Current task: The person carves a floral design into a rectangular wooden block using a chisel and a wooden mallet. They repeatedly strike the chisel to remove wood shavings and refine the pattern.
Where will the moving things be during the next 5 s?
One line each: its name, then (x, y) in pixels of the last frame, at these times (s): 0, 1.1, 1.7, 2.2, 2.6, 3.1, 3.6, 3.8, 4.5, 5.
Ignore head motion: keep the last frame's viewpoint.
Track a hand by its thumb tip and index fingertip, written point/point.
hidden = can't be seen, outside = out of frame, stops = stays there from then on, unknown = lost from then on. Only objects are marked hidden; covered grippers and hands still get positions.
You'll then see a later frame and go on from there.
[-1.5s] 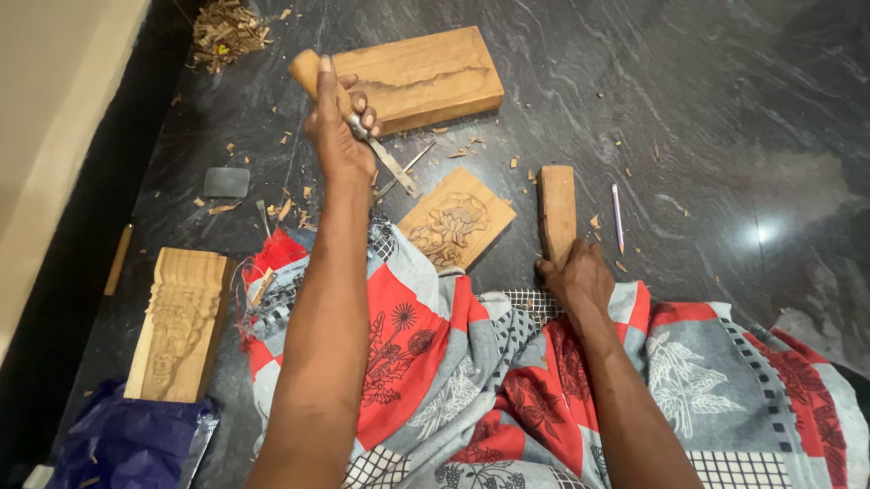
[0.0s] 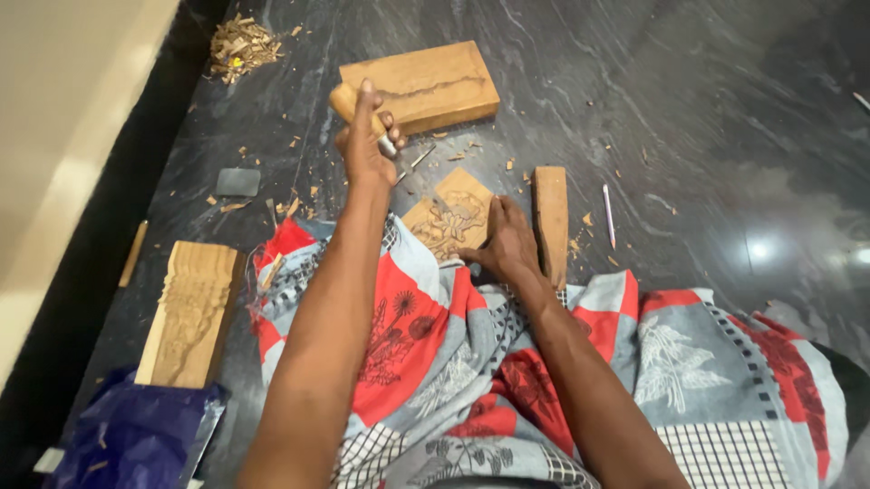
wooden-handled chisel: (378, 133) (509, 162) (514, 178) (519, 178) (554, 174) (557, 170) (556, 164) (557, 164) (558, 160) (551, 174)
wooden mallet: (551, 224) (580, 249) (575, 246) (573, 246) (608, 220) (690, 184) (657, 142) (628, 144) (628, 146) (629, 161)
wooden block with floral carving: (450, 220) (485, 251) stops
left hand: (368, 85)/(377, 103) (535, 105)/(530, 114) (545, 136)/(541, 137) (557, 141)/(552, 142) (586, 169)/(585, 149) (585, 173)/(587, 149) (581, 167)/(580, 154) (582, 167)/(576, 154) (579, 166)/(577, 148) (576, 182)/(575, 149)
right hand: (461, 254)/(499, 196) (569, 286)/(584, 266) (560, 281)/(577, 273) (560, 279)/(576, 271) (588, 258)/(597, 247) (636, 223)/(670, 212) (634, 181)/(670, 118) (641, 180)/(662, 119) (636, 183)/(665, 122) (643, 207)/(681, 142)

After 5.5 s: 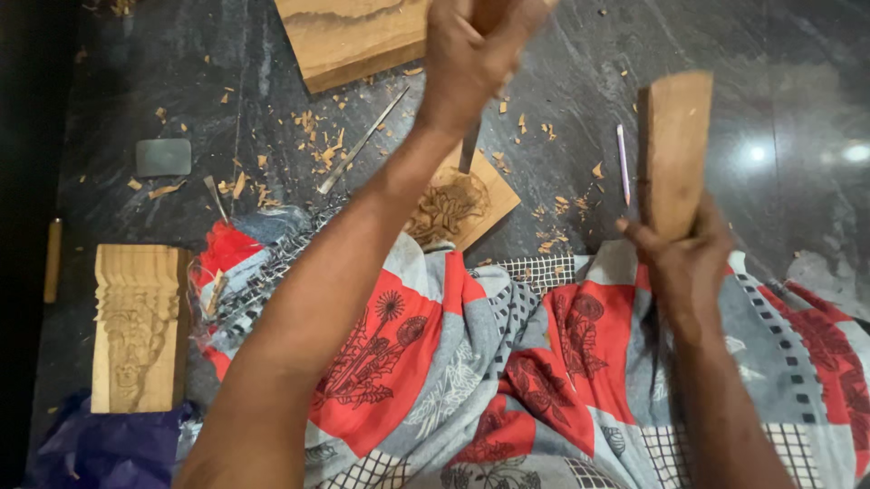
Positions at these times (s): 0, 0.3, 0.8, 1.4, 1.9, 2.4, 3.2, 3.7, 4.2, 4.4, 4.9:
wooden-handled chisel: (478, 82) (473, 84) (481, 92) (524, 75) (530, 69) (525, 67) (518, 62) (514, 67) (499, 63) (530, 75) (545, 90)
wooden mallet: (673, 170) (631, 177) (630, 176) (662, 134) (718, 36) (701, 22) (648, 15) (592, 22) (638, 190) stops
left hand: (530, 14)/(517, 45) outside/(492, 38) (531, 12)/(505, 58) (561, 60)/(554, 32) (560, 64)/(552, 29) (551, 62)/(536, 51) (542, 62)/(533, 46) (539, 68)/(521, 55) (572, 44)/(545, 21) (593, 74)/(574, 35) (602, 94)/(582, 54)
right hand: (625, 220)/(667, 186) (590, 223)/(614, 208) (590, 220)/(610, 204) (612, 192)/(651, 166) (674, 80)/(694, 71) (642, 57)/(683, 5) (612, 70)/(637, 8) (615, 70)/outside (600, 239)/(629, 206) (603, 236)/(625, 218) (602, 235)/(625, 215)

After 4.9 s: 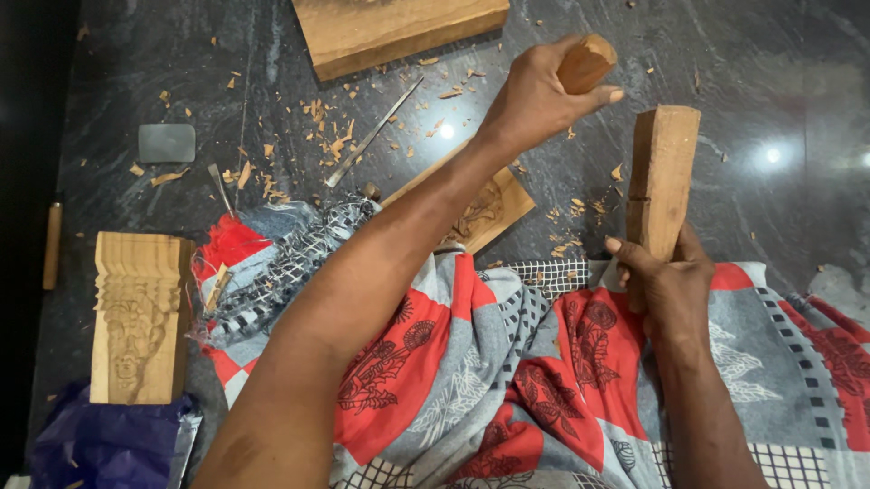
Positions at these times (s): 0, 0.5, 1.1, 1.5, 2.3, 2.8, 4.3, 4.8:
wooden-handled chisel: (560, 90) (563, 105) (564, 89) (562, 90) (558, 87) (462, 60) (501, 43) (496, 44)
wooden mallet: (661, 196) (707, 143) (742, 61) (699, 68) (662, 59) (679, 145) (641, 9) outside
left hand: (620, 97)/(601, 53) (595, 111)/(599, 69) (584, 100)/(585, 49) (585, 95)/(584, 58) (583, 91)/(581, 55) outside/(491, 16) (529, 27)/outside (523, 32)/(506, 2)
right hand: (612, 244)/(638, 224) (640, 209)/(684, 185) (659, 120)/(710, 62) (649, 134)/(688, 77) (629, 132)/(677, 55) (630, 202)/(665, 167) (606, 50)/outside (591, 15)/outside

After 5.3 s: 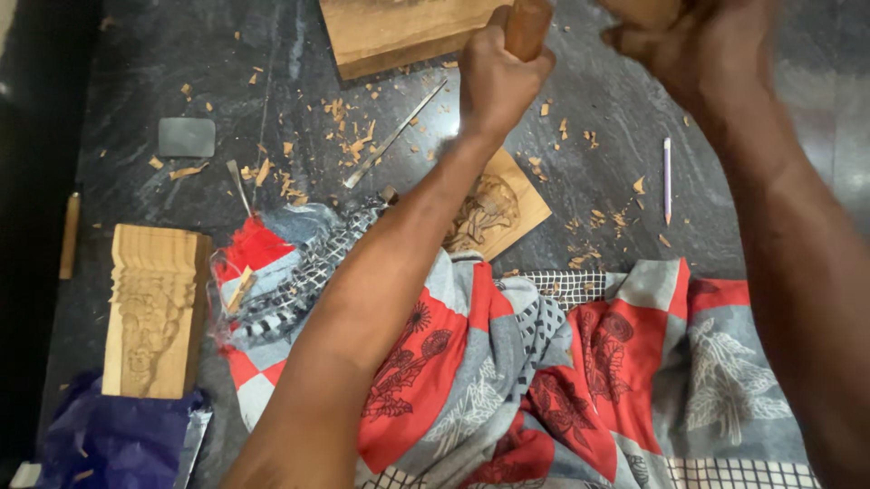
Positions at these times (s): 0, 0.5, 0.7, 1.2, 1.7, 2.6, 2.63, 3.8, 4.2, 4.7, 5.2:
wooden-handled chisel: (517, 60) (488, 83) (463, 75) (473, 78) (494, 88) (472, 93) (472, 93) (486, 109) (470, 124) (494, 132) (475, 151)
wooden mallet: (646, 11) (724, 85) (690, 194) (686, 195) (624, 211) (578, 224) (579, 225) (579, 217) (581, 219) (577, 234) (574, 236)
left hand: (544, 49)/(527, 35) (525, 39)/(533, 34) (513, 17)/(492, 38) (506, 4)/(502, 33) (533, 16)/(525, 49) (490, 15)/(475, 42) (489, 13)/(473, 39) (527, 42)/(511, 50) (510, 69)/(497, 69) (517, 113)/(504, 80) (506, 116)/(492, 99)
right hand: (615, 21)/outside (674, 154)/(759, 68) (645, 242)/(700, 191) (636, 245)/(666, 220) (597, 260)/(620, 223) (566, 270)/(587, 249) (566, 269)/(592, 244) (572, 271)/(606, 237) (574, 272)/(608, 236) (569, 279)/(596, 255) (564, 280)/(589, 259)

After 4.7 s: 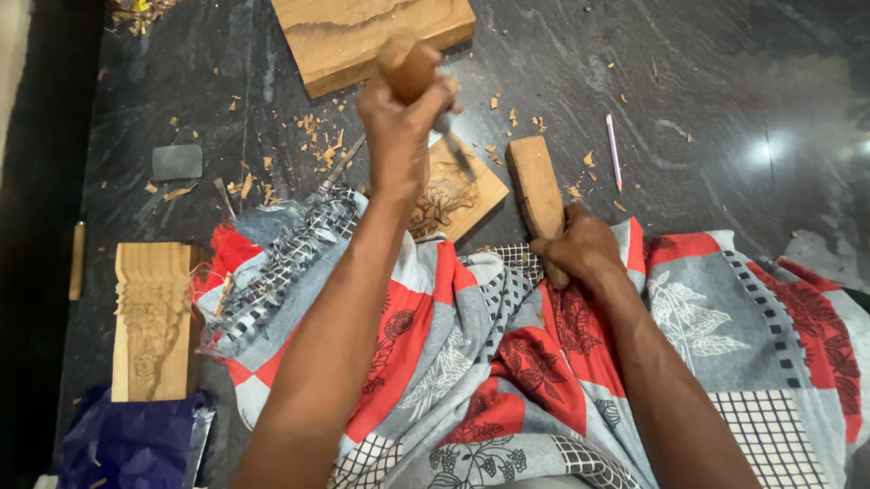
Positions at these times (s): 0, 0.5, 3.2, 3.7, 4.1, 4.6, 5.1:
wooden-handled chisel: (431, 106) (414, 124) (418, 93) (419, 72) (428, 115) (433, 123) (448, 130)
wooden mallet: (540, 204) (537, 206) (578, 3) (561, 217) stops
left hand: (448, 86)/(433, 58) (436, 88)/(422, 75) (413, 30)/(408, 28) (419, 31)/(403, 17) (443, 59)/(432, 58) (456, 70)/(443, 75) (480, 85)/(468, 84)
right hand: (536, 246)/(562, 222) (532, 247)/(555, 226) (552, 53)/(589, 5) (550, 245)/(557, 242) (548, 242)/(553, 233) (546, 244)/(553, 234) (548, 244)/(561, 230)

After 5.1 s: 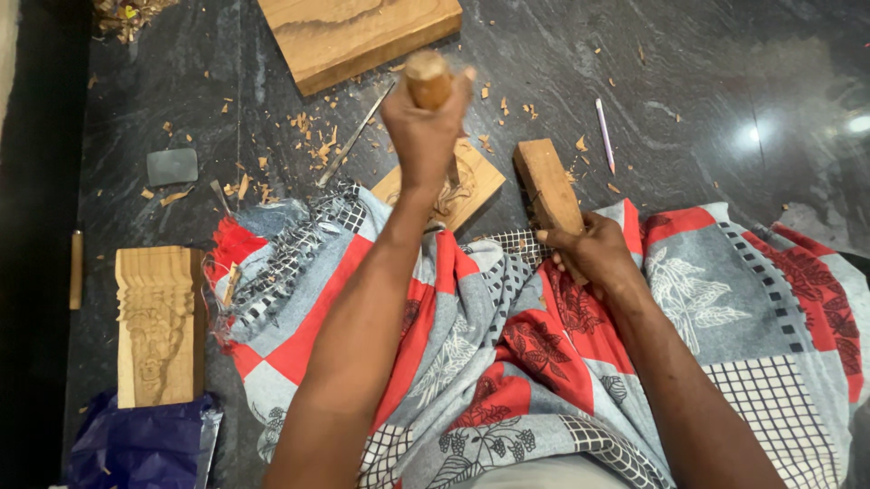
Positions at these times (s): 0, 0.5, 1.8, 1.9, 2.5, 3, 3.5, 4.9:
wooden-handled chisel: (438, 122) (480, 130) (371, 78) (381, 81) (382, 181) (390, 183) (393, 180) (390, 175)
wooden mallet: (552, 204) (610, 75) (557, 202) (556, 203) (556, 207) (557, 202) (555, 203) (321, 137)
left hand: (467, 76)/(455, 75) (511, 117)/(486, 101) (359, 57)/(340, 48) (369, 62)/(348, 53) (372, 150)/(356, 149) (394, 162)/(369, 146) (388, 155)/(375, 140) (395, 145)/(390, 138)
right hand: (543, 233)/(555, 220) (611, 168)/(651, 91) (544, 231)/(546, 223) (543, 231)/(546, 225) (542, 232)/(546, 229) (546, 231)/(550, 229) (545, 230)/(549, 227) (390, 82)/(384, 54)

